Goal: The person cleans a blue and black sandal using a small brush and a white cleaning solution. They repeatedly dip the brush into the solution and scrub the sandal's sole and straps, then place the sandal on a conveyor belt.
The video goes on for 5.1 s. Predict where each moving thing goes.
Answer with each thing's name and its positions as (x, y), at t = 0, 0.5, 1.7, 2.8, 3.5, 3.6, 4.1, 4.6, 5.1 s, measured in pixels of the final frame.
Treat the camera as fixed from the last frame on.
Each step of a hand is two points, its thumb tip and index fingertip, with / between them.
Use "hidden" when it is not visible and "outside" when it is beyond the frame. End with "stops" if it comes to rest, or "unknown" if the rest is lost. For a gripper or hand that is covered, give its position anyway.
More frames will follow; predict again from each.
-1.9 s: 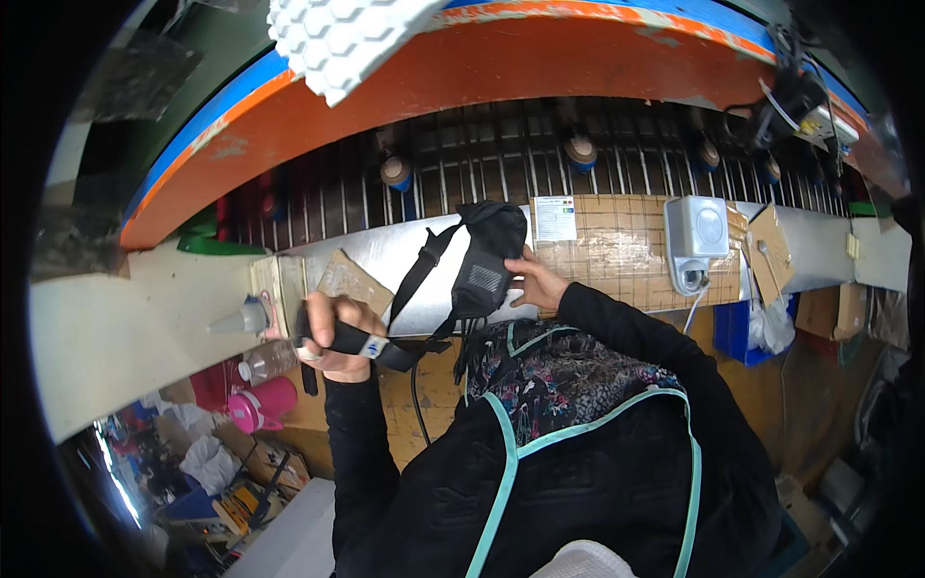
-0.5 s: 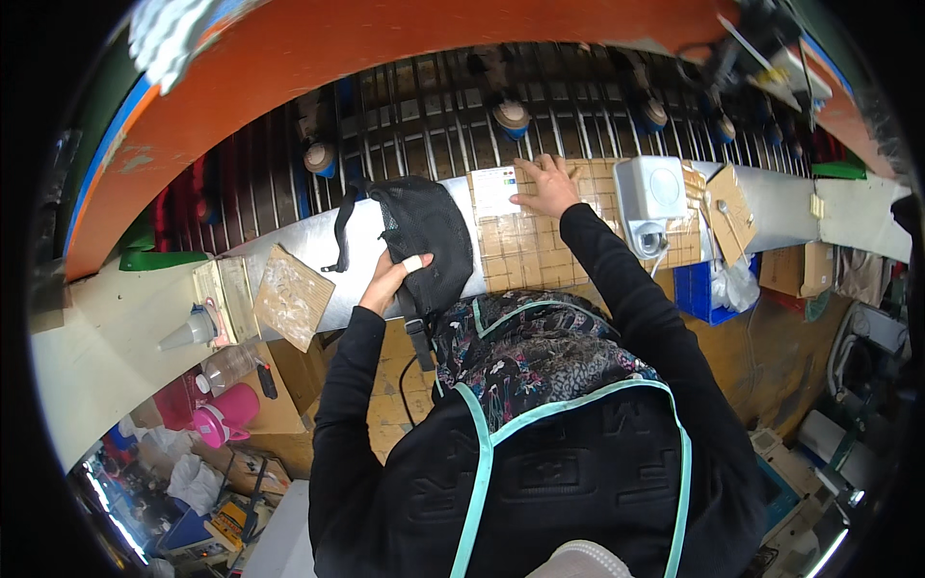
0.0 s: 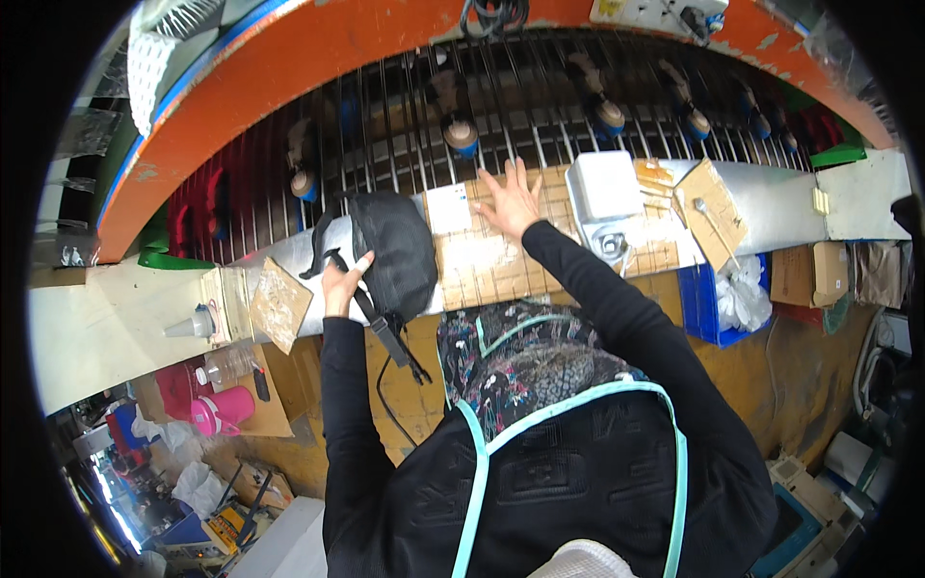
blue and black sandal: (603, 104) (598, 101) (575, 258) (240, 307) (800, 338) (784, 333) (507, 278) (622, 259) (585, 239)
small white brush: (624, 262) hidden (625, 277) (637, 262) (623, 253) (624, 251) (626, 260) (698, 238) (668, 169)
left hand: (370, 254)/(345, 256) (335, 229)/(319, 260) (535, 271)/(553, 211) (254, 372)/(189, 291) (559, 306)/(521, 158) (537, 293)/(500, 149) (396, 189)/(449, 171) (572, 205)/(559, 182) (573, 203)/(578, 196)
right hand: (477, 206)/(482, 170) (538, 123)/(554, 95) (619, 271)/(632, 260) (647, 278)/(653, 272) (629, 264)/(630, 260) (630, 263)/(630, 259) (633, 266)/(626, 272) (696, 247)/(711, 233) (671, 191)/(682, 171)

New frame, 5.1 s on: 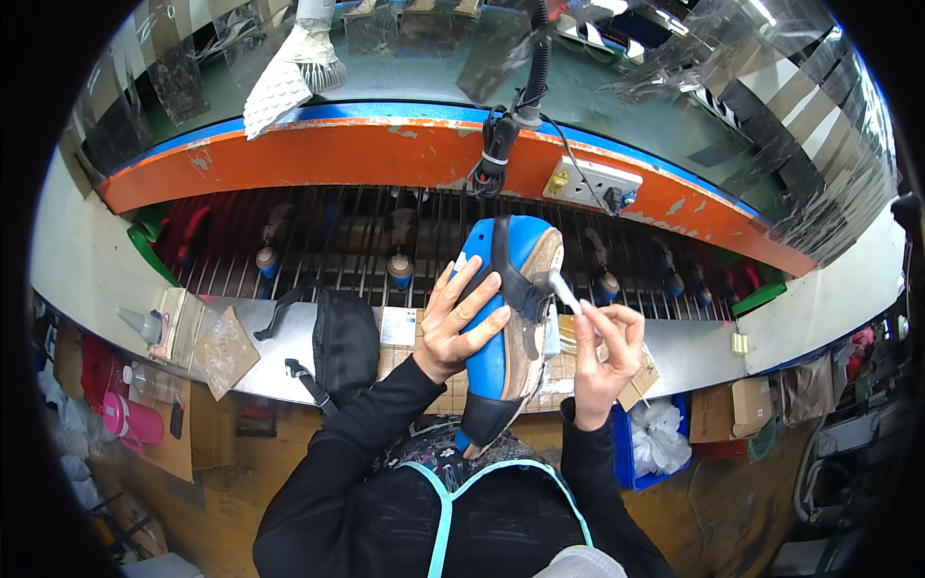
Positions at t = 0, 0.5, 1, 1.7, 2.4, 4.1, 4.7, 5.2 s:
blue and black sandal: (506, 329) (492, 323) (492, 329) (471, 325) (472, 321) (471, 316) (472, 314) (480, 315)
small white brush: (568, 296) (571, 280) (553, 300) (528, 318) (523, 346) (521, 351) (519, 366) (544, 323)
left hand: (502, 323)/(507, 313) (492, 320)/(499, 315) (487, 317)/(501, 308) (476, 302)/(463, 285) (478, 315)/(474, 300) (477, 302)/(477, 286) (479, 297)/(469, 276) (492, 300)/(468, 267)
right hand: (574, 320)/(583, 304) (585, 308)/(598, 291) (578, 320)/(585, 303) (551, 331)/(555, 314) (539, 365)/(542, 349) (545, 367)/(549, 349) (541, 380)/(549, 362) (557, 348)/(560, 333)

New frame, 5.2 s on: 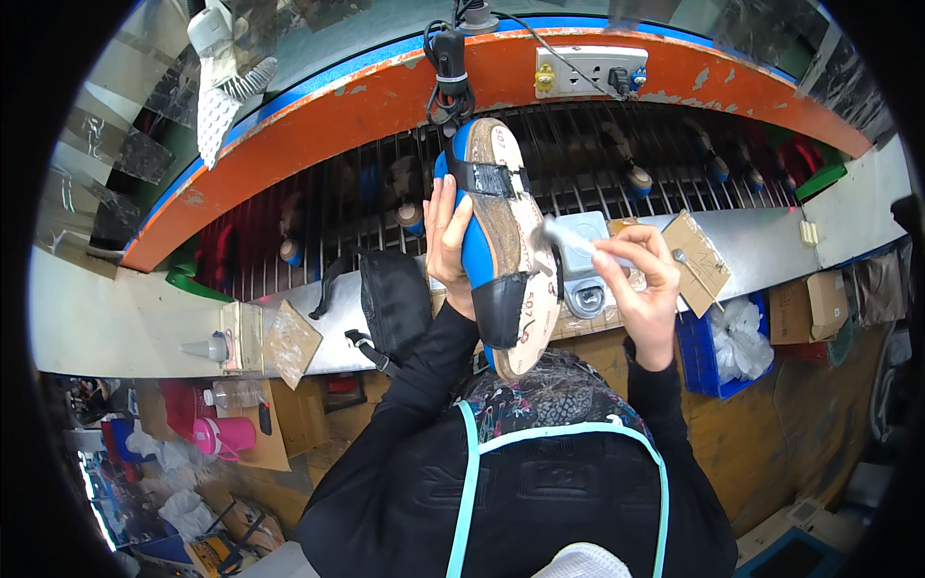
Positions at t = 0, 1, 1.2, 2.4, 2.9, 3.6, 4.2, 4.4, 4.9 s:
blue and black sandal: (499, 246) (498, 241) (503, 239) (506, 225) (513, 225) (525, 230) (521, 255) (523, 256) (526, 262)
small white brush: (572, 240) (557, 269) (560, 284) (560, 266) (556, 255) (543, 212) (547, 218) (551, 224) (551, 224)
left hand: (510, 226)/(469, 199) (499, 222)/(474, 194) (498, 216)/(478, 184) (496, 213)/(479, 176) (506, 219)/(488, 184) (521, 301)/(533, 257) (520, 329)/(546, 275) (518, 330)/(543, 278) (517, 339)/(544, 288)
right hand: (593, 265)/(593, 247) (579, 286)/(582, 266) (578, 297)/(581, 279) (576, 287)/(578, 268) (568, 268)/(570, 249) (561, 222)/(559, 203) (563, 227)/(562, 209) stops

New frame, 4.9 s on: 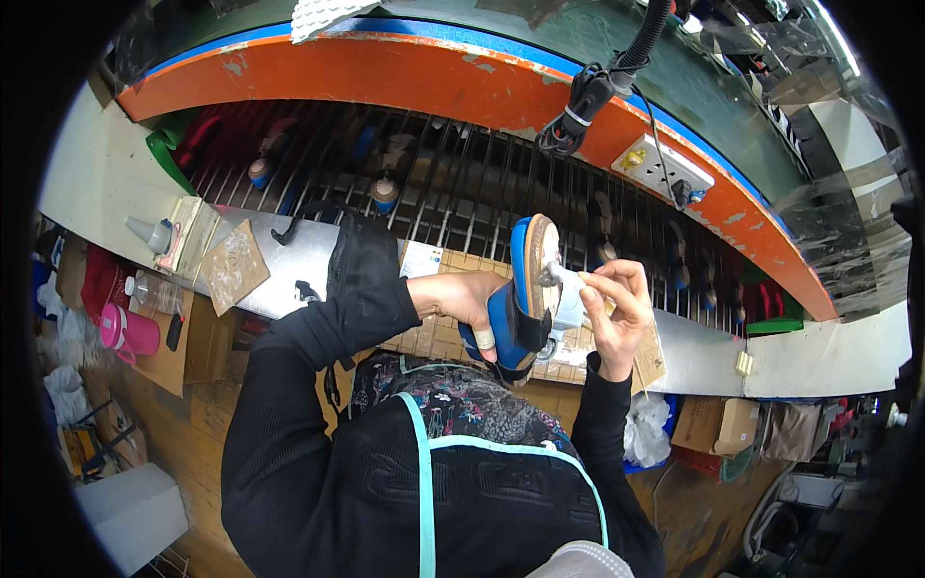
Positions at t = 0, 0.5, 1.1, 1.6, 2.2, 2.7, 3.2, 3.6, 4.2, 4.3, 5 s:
blue and black sandal: (520, 296) (517, 297) (426, 256) (394, 261) (500, 297) (512, 290) (502, 274) (493, 275) (489, 285) (489, 285) (488, 263)
small white brush: (569, 277) (561, 267) (558, 369) (547, 363) (568, 319) (558, 284) (553, 242) (538, 273) (525, 286) (529, 275) (521, 291)
left hand: (486, 362)/(523, 326) (488, 356)/(525, 322) (390, 264)/(434, 217) (377, 217)/(455, 241) (485, 254)/(512, 269) (506, 279)/(511, 274) (498, 268)/(504, 253) (486, 246)/(499, 261) (475, 236)/(501, 254) (478, 239)/(500, 262) (481, 218)/(493, 243)
right hand: (578, 288)/(584, 274) (572, 280)/(577, 265) (565, 381)/(567, 381) (554, 370)/(554, 372) (577, 345)/(587, 337) (572, 309)/(582, 296) (569, 267)/(581, 253) (561, 290)/(570, 275) (538, 309)/(547, 297) (542, 302)/(553, 290) (539, 311)/(548, 299)

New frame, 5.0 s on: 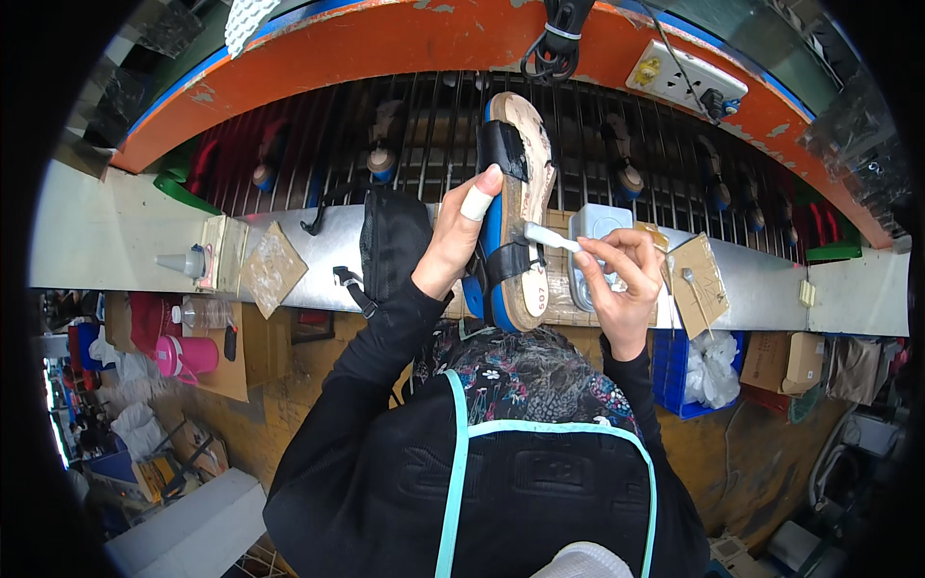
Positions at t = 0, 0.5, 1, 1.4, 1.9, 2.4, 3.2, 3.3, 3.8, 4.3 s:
blue and black sandal: (512, 214) (512, 207) (504, 214) (501, 213) (503, 207) (505, 232) (517, 300) (521, 301) (533, 309) (541, 220)
small white brush: (554, 238) (556, 269) (566, 277) (558, 261) (560, 271) (556, 263) (526, 271) (530, 272) (548, 280) (554, 269)
left hand: (490, 168)/(516, 191) (491, 154)/(520, 175) (482, 168)/(503, 183) (492, 173)/(504, 180) (491, 158)/(506, 172) (498, 160)/(531, 180) (536, 252)/(578, 327) (538, 255)/(580, 332) (558, 273)/(588, 350) (513, 167)/(552, 185)
right hand: (577, 258)/(584, 243) (585, 275)/(590, 260) (585, 287)/(587, 273) (583, 280)/(588, 267) (581, 283)/(587, 267) (577, 271)/(582, 251) (556, 263)/(550, 240) (560, 264)/(553, 241) (582, 264)/(577, 248) (578, 284)/(585, 273)

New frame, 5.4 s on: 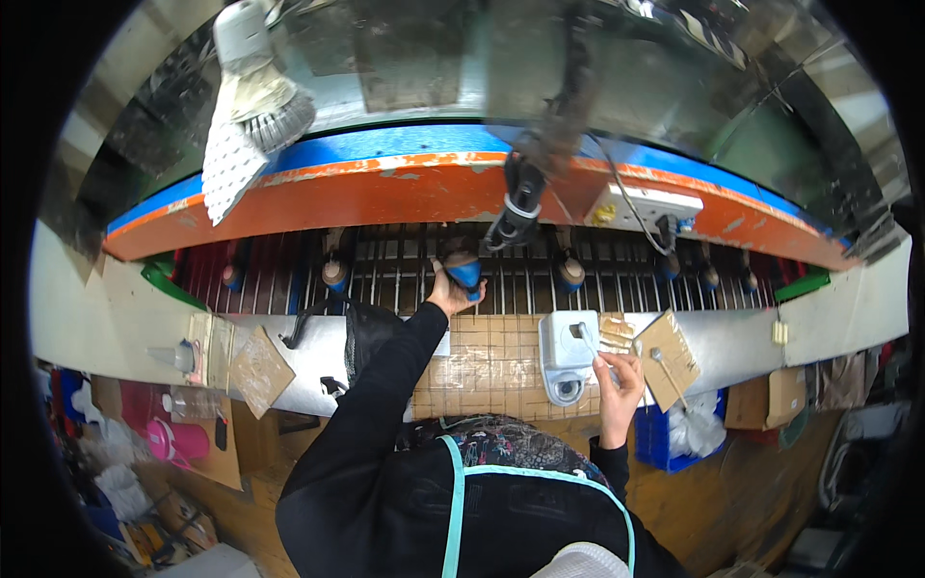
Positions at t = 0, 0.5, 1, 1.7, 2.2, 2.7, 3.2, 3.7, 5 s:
black waist bag: (370, 337) (370, 337) (370, 337) (370, 337) (376, 367) (375, 362) (375, 362) (375, 362) hidden
small white brush: (593, 344) (581, 335) (549, 333) (541, 362) (591, 375) (578, 251) (587, 280) (601, 331) (575, 404)
blue and black sandal: (569, 264) (569, 264) (569, 264) (569, 264) (569, 264) (569, 264) (561, 264) (551, 381) (510, 417)
left hand: (429, 257)/(474, 266) (419, 254)/(429, 259) (295, 331)/(294, 330) (337, 440)/(330, 440) (343, 390)/(334, 375) (334, 371)/(317, 349) (410, 361)/(412, 341) (507, 358)/(533, 359) (489, 375)/(462, 318)
right hand: (596, 361)/(600, 356) (585, 350)/(586, 345) (557, 347)/(560, 341) (552, 375)/(555, 367) (599, 387)/(600, 381) (559, 270)/(584, 266) (542, 261)/(566, 241) (569, 383)/(581, 359) (582, 415)/(579, 417)

